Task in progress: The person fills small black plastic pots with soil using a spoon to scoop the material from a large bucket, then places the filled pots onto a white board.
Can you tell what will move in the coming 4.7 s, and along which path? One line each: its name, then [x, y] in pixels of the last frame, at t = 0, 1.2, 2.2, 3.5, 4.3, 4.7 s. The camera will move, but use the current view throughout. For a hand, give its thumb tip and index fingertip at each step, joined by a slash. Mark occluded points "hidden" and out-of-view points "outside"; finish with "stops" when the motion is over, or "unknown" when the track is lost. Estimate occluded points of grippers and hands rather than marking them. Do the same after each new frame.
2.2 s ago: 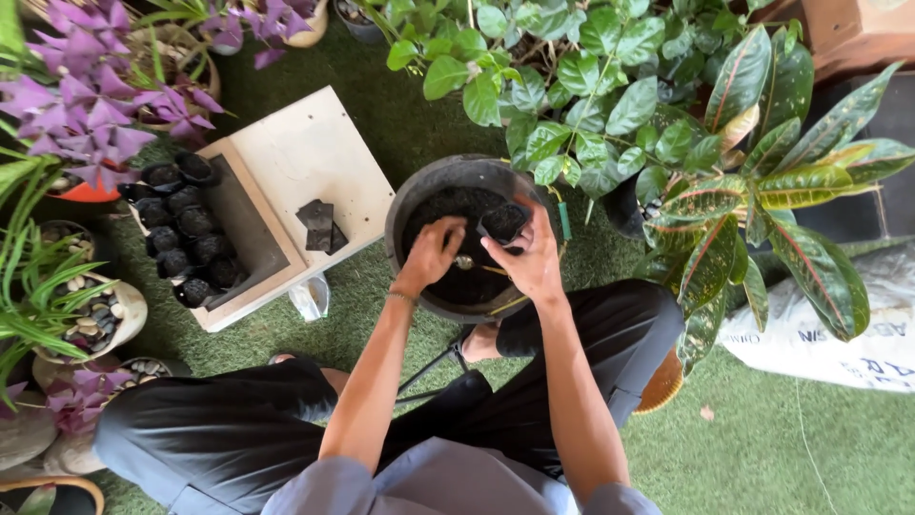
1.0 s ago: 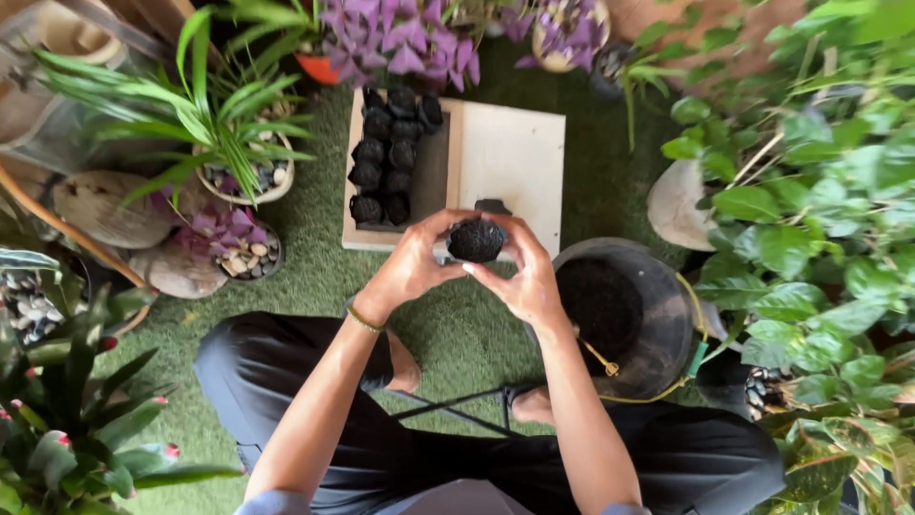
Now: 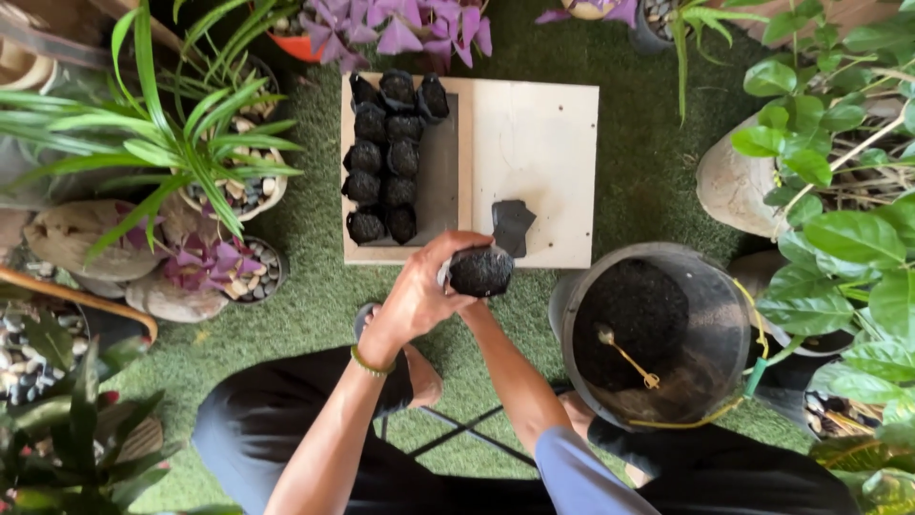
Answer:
soil-filled black plastic pot: [480, 272] [475, 265] [486, 266] [554, 356] stops
left hand: [487, 298]/[491, 241] [479, 292]/[485, 231] [495, 307]/[490, 242] [555, 397]/[559, 327] stops
right hand: [456, 261]/[459, 260] [504, 328]/[503, 330] [490, 284]/[489, 285] [584, 387]/[570, 377] [581, 387]/[582, 357] [561, 397]/[562, 363]

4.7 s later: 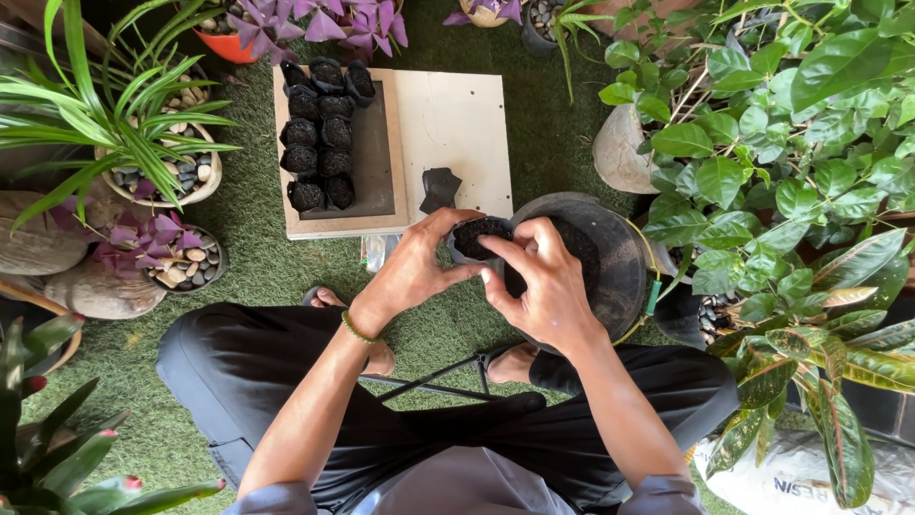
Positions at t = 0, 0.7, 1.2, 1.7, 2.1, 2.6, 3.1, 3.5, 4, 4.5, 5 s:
soil-filled black plastic pot: [480, 239] [475, 238] [478, 239] [489, 235] [493, 225] [415, 134] [376, 116] [371, 113] stops
left hand: [483, 272]/[482, 212] [478, 273]/[479, 211] [480, 272]/[478, 215] [493, 275]/[489, 198] [483, 259]/[481, 202] [386, 178]/[379, 146] [370, 147]/[356, 119] [365, 143]/[356, 117] [359, 145]/[331, 109] [350, 144]/[326, 108] [421, 203]/[418, 187]
right hand: [489, 273]/[486, 245] [477, 283]/[475, 249] [465, 278]/[468, 242] [456, 258]/[497, 205] [466, 260]/[495, 201] [405, 160]/[422, 112] [371, 138]/[381, 105] [370, 136]/[381, 97] [359, 145]/[378, 110] [359, 137]/[378, 113] [429, 223]/[436, 199]

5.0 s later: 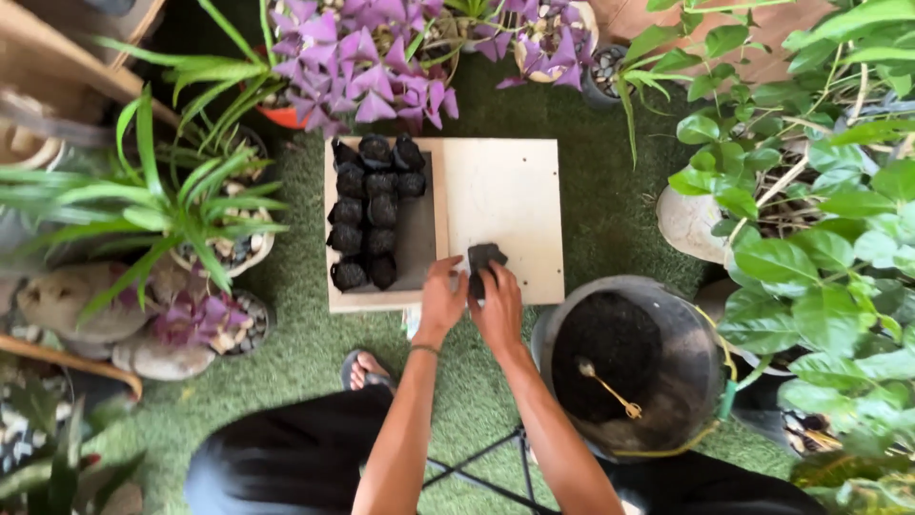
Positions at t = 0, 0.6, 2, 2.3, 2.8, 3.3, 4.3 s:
black plastic seedling bag: [486, 260] [487, 263] [572, 264] [559, 289] [578, 374] [530, 481] [541, 469]
left hand: [463, 273]/[462, 257] [475, 281]/[471, 276] [474, 276]/[463, 273] [477, 274]/[469, 269] [546, 382]/[552, 383] [546, 480]/[533, 466] [532, 474]/[525, 478]
right hand: [471, 294]/[480, 270] [483, 292]/[484, 284] [586, 266]/[584, 263] [584, 292]/[580, 287] [623, 377]/[614, 360] [531, 483]/[532, 468] [562, 470]/[565, 465]

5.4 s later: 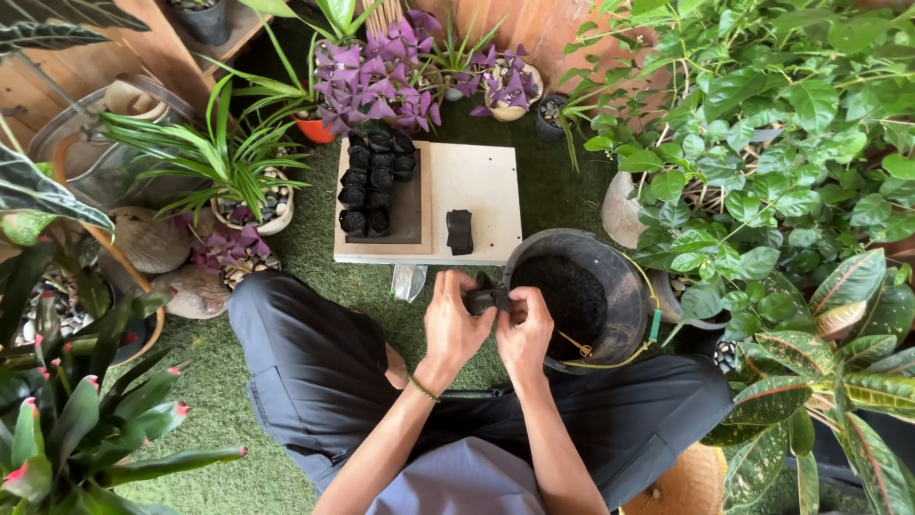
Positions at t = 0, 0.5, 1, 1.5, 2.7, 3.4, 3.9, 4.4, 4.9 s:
black plastic seedling bag: [486, 300] [498, 301] [500, 306] [504, 291] [505, 287] [518, 290] [525, 283] [571, 288] [604, 292]
left hand: [489, 310]/[470, 292] [470, 316]/[471, 290] [476, 315]/[479, 292] [496, 307]/[486, 294] [483, 299]/[500, 262] [497, 295]/[520, 277] [515, 296]/[515, 284] [559, 296]/[564, 285] [592, 281]/[587, 278]
right hand: [504, 303]/[509, 299] [527, 302]/[524, 310] [519, 302]/[517, 305] [518, 299]/[517, 305] [514, 298]/[509, 286] [524, 298]/[517, 288] [532, 297]/[529, 297] [578, 294]/[577, 292] [606, 314]/[627, 307]

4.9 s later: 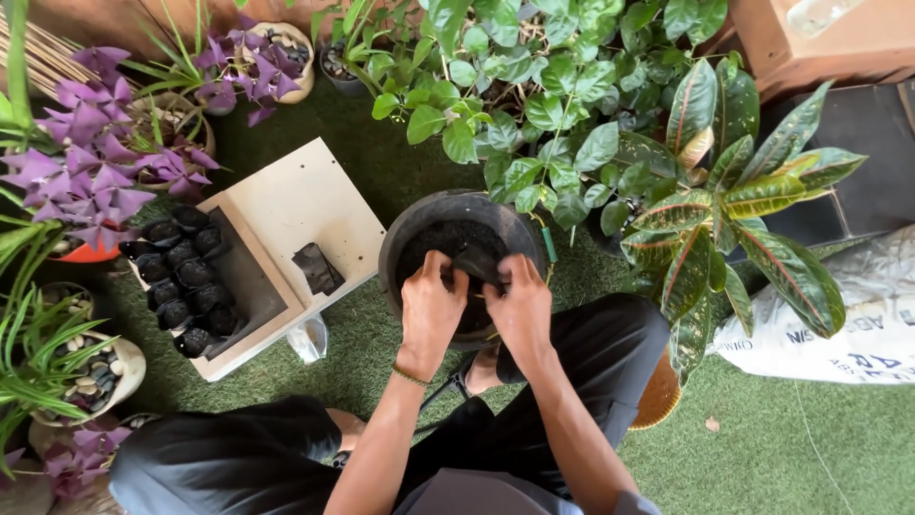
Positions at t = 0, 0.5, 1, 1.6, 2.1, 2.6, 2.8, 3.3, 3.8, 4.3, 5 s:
black plastic seedling bag: [473, 272] [476, 276] [487, 278] [459, 280] [466, 293] [466, 294] [459, 287] [435, 270] [424, 270] [410, 273] [402, 264]
left hand: [455, 270]/[449, 271] [496, 300]/[468, 257] [506, 306]/[491, 251] [473, 295]/[465, 260] [475, 309]/[475, 269] [486, 306]/[482, 264] [484, 300]/[473, 254] [458, 278]/[448, 240] [441, 282]/[430, 246] [432, 285]/[418, 253] [426, 274]/[409, 242]
right hand: [490, 287]/[503, 273] [502, 266]/[504, 262] [492, 260]/[492, 253] [481, 288]/[469, 291] [479, 314]/[480, 296] [484, 298]/[478, 293] [477, 297]/[468, 282] [498, 243]/[490, 239] [484, 311]/[491, 301] [486, 301]/[494, 292] [504, 277]/[499, 275]

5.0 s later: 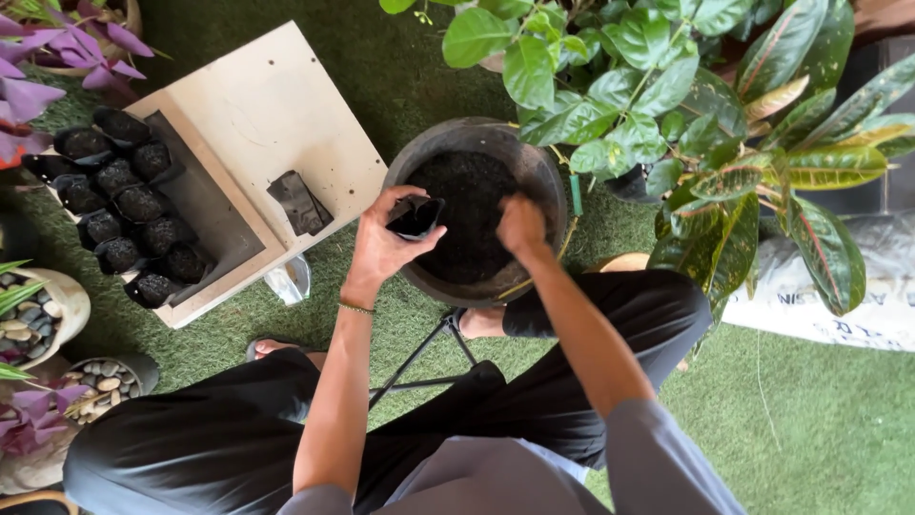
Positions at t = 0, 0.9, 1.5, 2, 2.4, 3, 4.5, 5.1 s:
black plastic seedling bag: [415, 217] [459, 220] [459, 224] [472, 225] [462, 221] [474, 244] [475, 226] [459, 215]
gold-handled metal spoon: hidden [565, 211] [524, 221] [513, 221] [535, 204] [498, 211] [518, 187] [520, 168]
left hand: [442, 231]/[423, 191] [482, 235]/[462, 199] [472, 239]/[467, 206] [483, 242]/[478, 207] [476, 235]/[467, 201] [488, 263]/[487, 225] [497, 261]/[481, 191] [485, 235]/[468, 188]
right hand: [508, 218]/[502, 215] [562, 215]/[560, 219] [530, 221]/[532, 222] [516, 227]/[508, 222] [548, 223]/[540, 215] [490, 232]/[492, 227] [501, 209]/[505, 208] [527, 182]/[516, 179]

